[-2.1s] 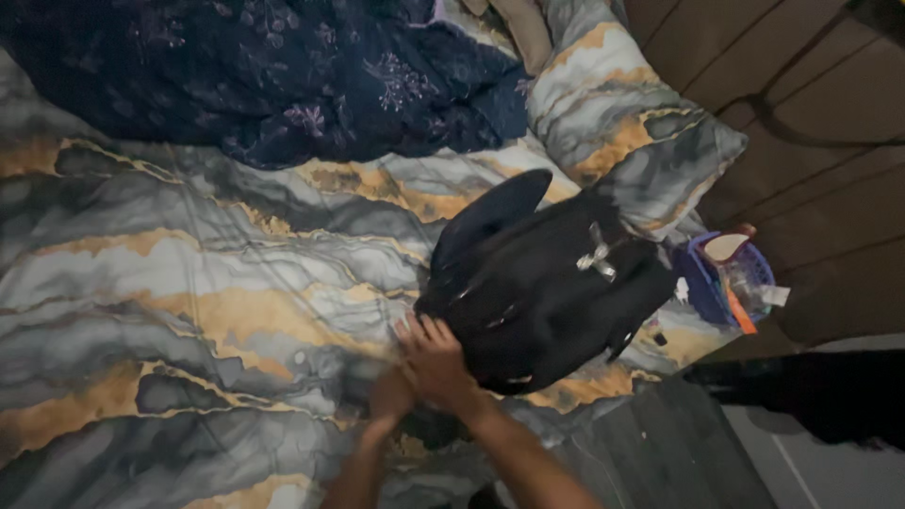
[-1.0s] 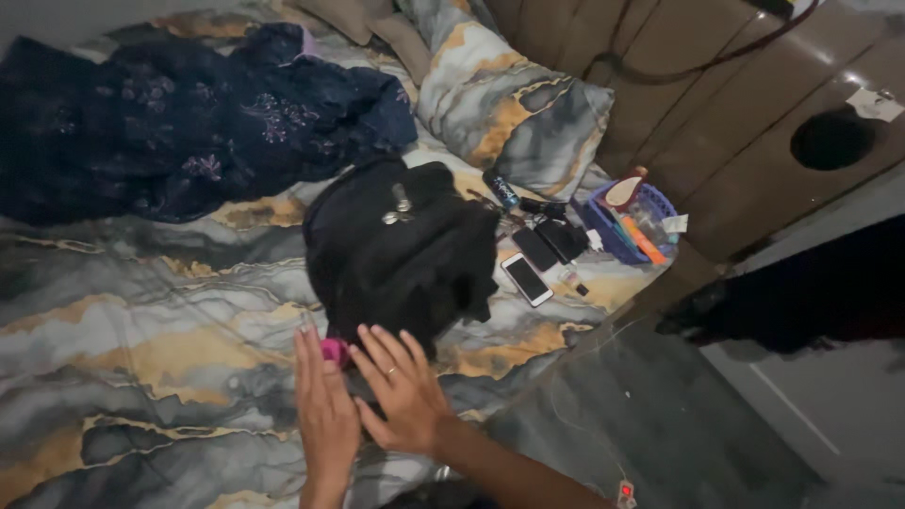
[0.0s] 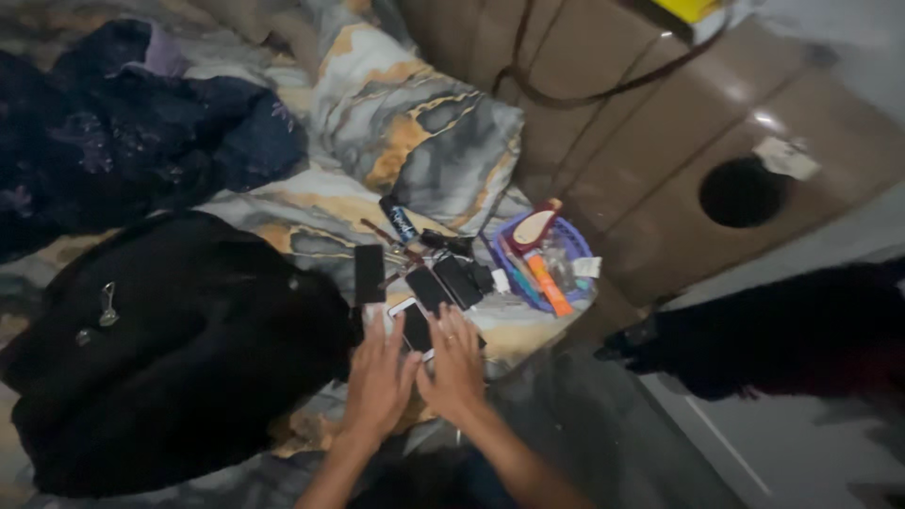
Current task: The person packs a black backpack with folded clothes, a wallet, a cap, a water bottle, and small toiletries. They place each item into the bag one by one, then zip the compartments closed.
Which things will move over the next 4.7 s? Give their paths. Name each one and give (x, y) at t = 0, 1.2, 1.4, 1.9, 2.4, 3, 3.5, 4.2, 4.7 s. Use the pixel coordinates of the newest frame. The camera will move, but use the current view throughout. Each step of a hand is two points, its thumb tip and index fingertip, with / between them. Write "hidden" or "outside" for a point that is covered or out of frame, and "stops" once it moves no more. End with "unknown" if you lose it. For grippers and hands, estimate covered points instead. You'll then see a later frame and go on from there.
black backpack: (170, 353) (153, 473) (175, 468) (153, 426) (237, 426) (275, 410) (243, 360) stops
orange tube with yellow cap: (549, 286) (549, 286) (549, 286) (549, 286) (549, 286) (549, 286) (549, 286) (549, 286) (510, 271)
left hand: (417, 354)/(396, 312) (70, 382)/outside (92, 361)/(60, 366) outside (102, 357)/(81, 357) (184, 373)/(146, 384) (395, 344)/(368, 278) (524, 283)/(528, 265) (524, 291)/(503, 277)
right hand: (420, 359)/(433, 314) outside/(216, 459) outside/(233, 496) (279, 476)/(304, 422) (345, 460)/(375, 470) (275, 414)/(269, 372) (425, 334)/(439, 292) (520, 295)/(537, 264) (515, 317)/(542, 286)

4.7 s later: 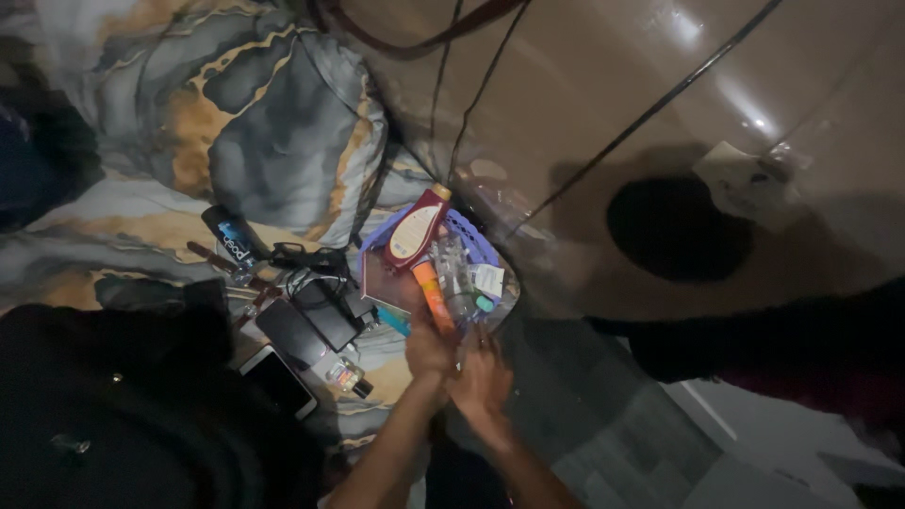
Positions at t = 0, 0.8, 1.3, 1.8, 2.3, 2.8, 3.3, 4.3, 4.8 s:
black backpack: (141, 413) (141, 413) (180, 490) (219, 508) outside outside (144, 489) outside outside
orange tube with yellow cap: (434, 300) outside outside outside outside outside outside stops
black and blue body spray can: (232, 238) (232, 238) (232, 238) (232, 238) (232, 238) (232, 238) (232, 238) (240, 299) (270, 428)
left hand: (453, 328)/(427, 309) (326, 502)/(331, 476) outside outside outside outside (135, 485)/outside (241, 332)/(212, 317) outside/(222, 453)
right hand: (444, 372)/(474, 323) (308, 482)/(292, 436) outside outside outside outside (254, 386)/(245, 361) (244, 324)/(249, 288) (269, 426)/(253, 402)

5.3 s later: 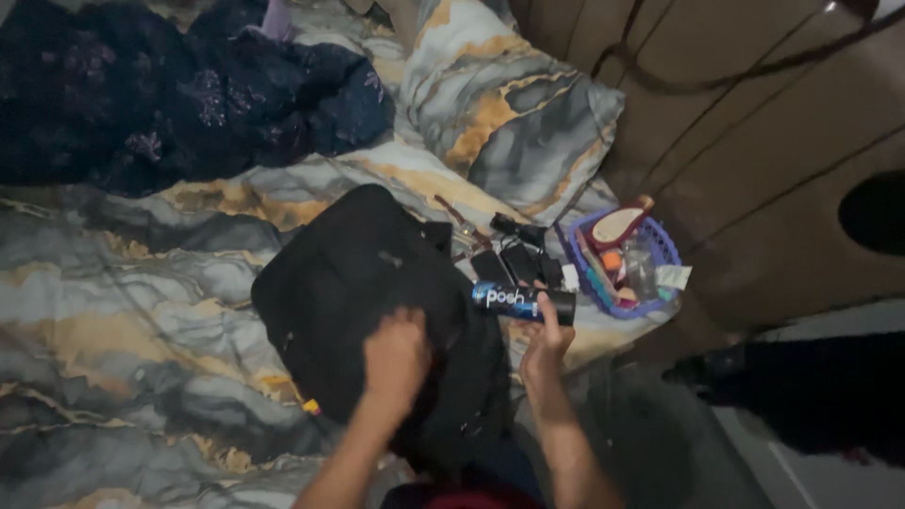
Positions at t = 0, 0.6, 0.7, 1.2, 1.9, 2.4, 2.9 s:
black backpack: (382, 325) (389, 348) (385, 351) (381, 338) (354, 315) stops
black and blue body spray can: (523, 303) (406, 297) (403, 306) hidden hidden hidden hidden
left hand: (417, 339)/(415, 314) (335, 281)/(327, 267) (330, 285)/(322, 270) (324, 287)/(316, 266) (504, 309)/(504, 302) (476, 260)/(469, 257) (456, 288)/(450, 292)
right hand: (543, 296)/(537, 284) (430, 309)/(450, 285) (418, 327)/(443, 295) (382, 287)/(395, 273) (503, 259)/(499, 252) (488, 240)/(485, 235) (469, 253)/(476, 250)

